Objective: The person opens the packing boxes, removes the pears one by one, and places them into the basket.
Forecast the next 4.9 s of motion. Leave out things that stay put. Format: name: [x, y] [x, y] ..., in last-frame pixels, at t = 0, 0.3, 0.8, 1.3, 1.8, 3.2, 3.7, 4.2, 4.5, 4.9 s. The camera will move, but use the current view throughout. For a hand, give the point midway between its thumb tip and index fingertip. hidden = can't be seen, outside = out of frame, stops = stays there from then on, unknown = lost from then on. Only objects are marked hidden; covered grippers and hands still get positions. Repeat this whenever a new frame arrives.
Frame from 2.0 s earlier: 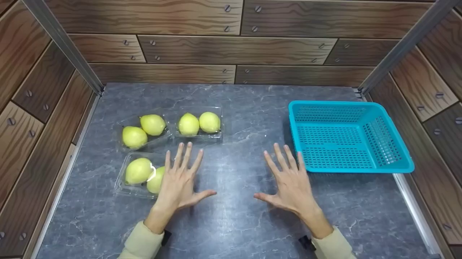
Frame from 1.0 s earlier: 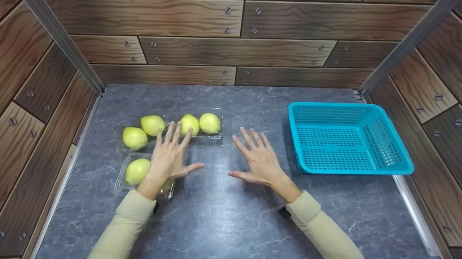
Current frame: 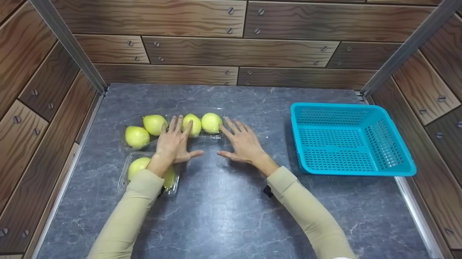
clear plastic clamshell box: [201, 125] [201, 125] [201, 125] [201, 125] [205, 127] [219, 136] [223, 140] [226, 144] [226, 147] [229, 151]
yellow-green pear: [212, 123] [212, 123] [212, 123] [211, 123] [215, 125] [229, 135] [232, 139] [234, 144] [236, 146] [237, 151]
yellow-green pear: [191, 125] [191, 125] [191, 125] [192, 125] [197, 127] [209, 135] [212, 139] [214, 144] [216, 146] [218, 149]
left hand: [205, 140] [207, 137] [206, 133] [208, 134] [212, 135] [228, 146] [231, 149] [233, 155] [233, 157] [234, 162]
right hand: [226, 142] [223, 140] [222, 136] [224, 135] [228, 137] [245, 147] [248, 152] [250, 157] [251, 160] [252, 166]

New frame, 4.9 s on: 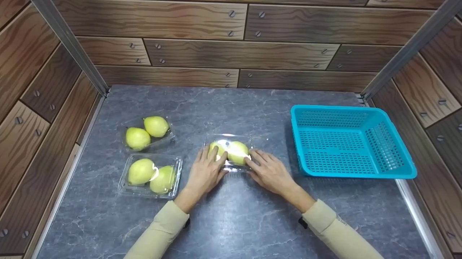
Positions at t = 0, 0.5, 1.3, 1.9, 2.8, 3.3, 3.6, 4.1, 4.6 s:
yellow-green pear: [238, 153] [239, 157] [240, 160] [240, 161] [238, 165] stops
left hand: [234, 164] [236, 169] [235, 173] [235, 177] [231, 173] [226, 166] [219, 163] [211, 166] [217, 173]
right hand: [253, 168] [254, 174] [254, 177] [252, 173] [251, 179] [252, 182] [254, 180] stops

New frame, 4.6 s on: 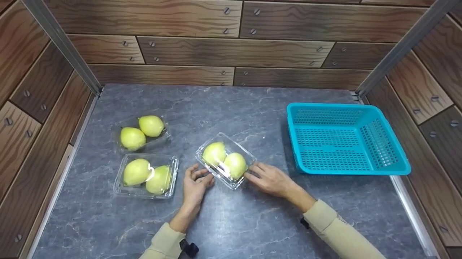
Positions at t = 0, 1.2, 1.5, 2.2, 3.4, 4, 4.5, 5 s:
right hand: [254, 178] [251, 181] stops

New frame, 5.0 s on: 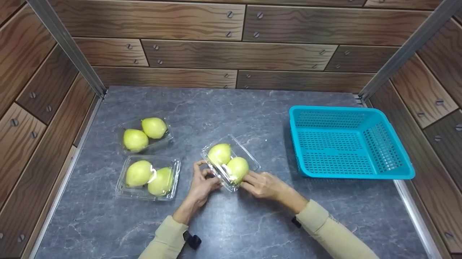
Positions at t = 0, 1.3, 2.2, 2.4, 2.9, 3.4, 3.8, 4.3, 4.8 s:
clear plastic clamshell box: [230, 163] [232, 159] [236, 155] stops
yellow-green pear: [237, 170] [237, 172] [237, 172] [237, 172] [238, 171] [240, 171] [242, 171] [244, 171] [247, 171]
yellow-green pear: [219, 155] [218, 158] [218, 158] [218, 158] [217, 159] [218, 161] [219, 165] [221, 167] [223, 169]
left hand: [222, 174] [224, 178] [212, 162] [212, 160] [213, 164] [215, 168] [217, 172] [219, 177] [222, 179]
right hand: [249, 184] [267, 163] [273, 154] [274, 152] [275, 147] [274, 143] [273, 139] [270, 138] [267, 138]

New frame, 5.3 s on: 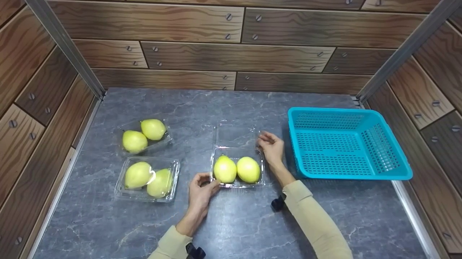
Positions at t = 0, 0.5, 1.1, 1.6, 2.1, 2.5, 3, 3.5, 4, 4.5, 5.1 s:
yellow-green pear: [248, 170] [249, 169] [249, 169] [249, 169] [249, 169] [248, 168] [248, 169] [246, 168] [248, 166] [253, 158] [276, 146]
right hand: [266, 140] [268, 138] [265, 140] [256, 152] [250, 166] [249, 168] [248, 172] [248, 172] [250, 169] [255, 161] [277, 151]

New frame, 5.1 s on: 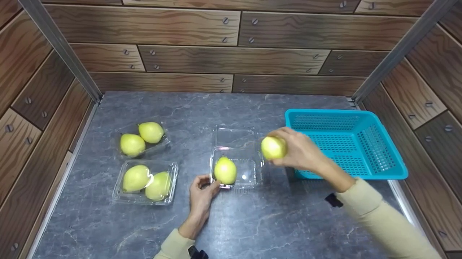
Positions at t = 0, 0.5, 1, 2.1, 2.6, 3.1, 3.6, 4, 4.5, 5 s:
yellow-green pear: [274, 147] [299, 133] [319, 128] [346, 133] [349, 137] [350, 141] stops
right hand: [274, 153] [300, 136] [318, 129] [345, 133] [350, 137] [352, 141] [352, 140] [345, 132] [328, 126] [302, 130]

